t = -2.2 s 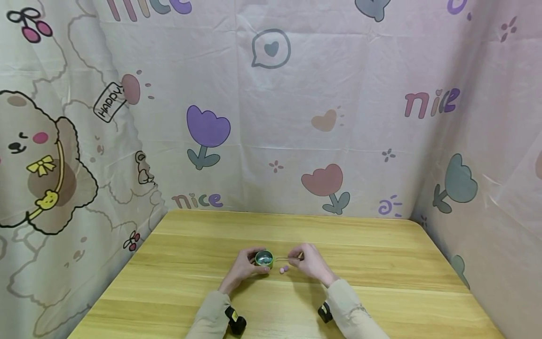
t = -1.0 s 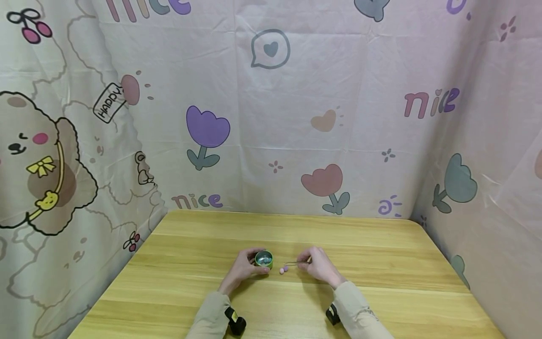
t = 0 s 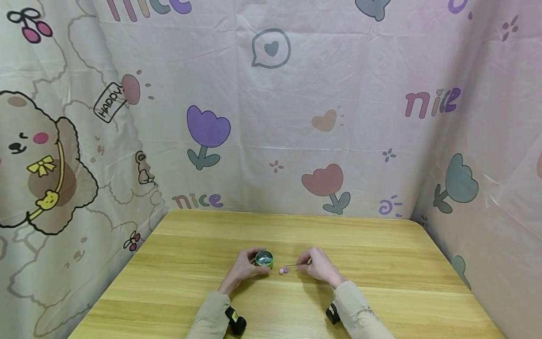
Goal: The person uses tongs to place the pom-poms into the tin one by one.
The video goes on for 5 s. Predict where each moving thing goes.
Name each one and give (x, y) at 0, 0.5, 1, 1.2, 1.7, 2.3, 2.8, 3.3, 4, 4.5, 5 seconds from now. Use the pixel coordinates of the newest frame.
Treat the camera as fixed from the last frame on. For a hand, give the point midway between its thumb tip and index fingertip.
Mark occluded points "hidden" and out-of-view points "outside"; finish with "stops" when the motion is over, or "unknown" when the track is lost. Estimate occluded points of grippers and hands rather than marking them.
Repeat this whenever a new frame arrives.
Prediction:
small thin tongs: (297, 265) (298, 265) (299, 264) (299, 264) (297, 263) (294, 265) (294, 263) (291, 259) (284, 256) stops
light pink pom-pom: (281, 271) (281, 271) (284, 271) (285, 270) (285, 270) (283, 272) (282, 267) (278, 261) (271, 257) (268, 257) hidden
right hand: (294, 272) (295, 271) (296, 270) (296, 269) (293, 270) (291, 271) (290, 268) (286, 264) (279, 261) stops

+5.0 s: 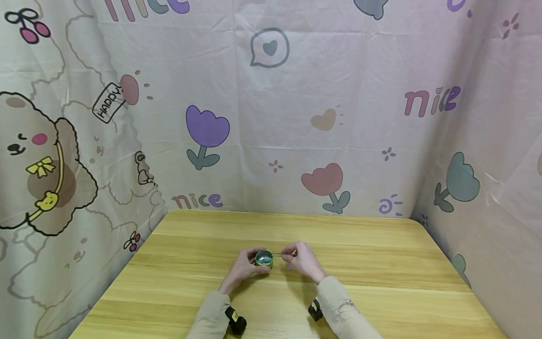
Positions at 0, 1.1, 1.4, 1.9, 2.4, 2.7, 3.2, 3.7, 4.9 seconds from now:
small thin tongs: (282, 254) (288, 257) (291, 259) (296, 261) (299, 263) stops
right hand: (277, 259) (284, 263) (286, 264) (291, 266) (294, 267) stops

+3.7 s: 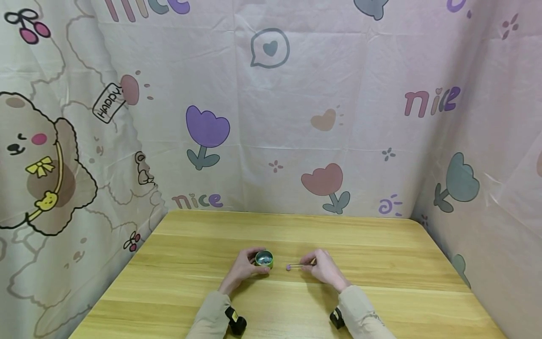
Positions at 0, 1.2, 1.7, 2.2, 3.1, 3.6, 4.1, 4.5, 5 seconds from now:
small thin tongs: (301, 265) (300, 264) (300, 264) (299, 262) (285, 254) (282, 254) (284, 255) (288, 255) (296, 256)
purple pom-pom: (289, 267) (289, 267) (288, 268) (286, 265) (273, 255) (267, 261) stops
right hand: (296, 270) (296, 271) (296, 270) (294, 267) (280, 258) (277, 259) (279, 259) (283, 260) (291, 263)

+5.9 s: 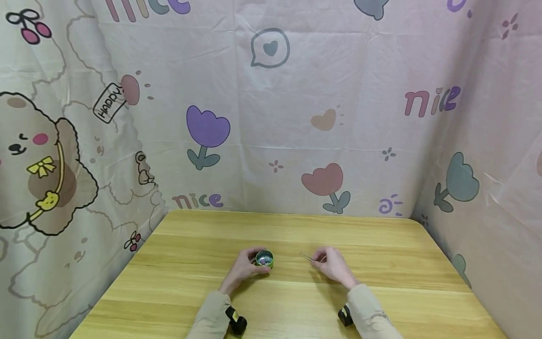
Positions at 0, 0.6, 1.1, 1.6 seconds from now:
right hand: (308, 267) (315, 271) stops

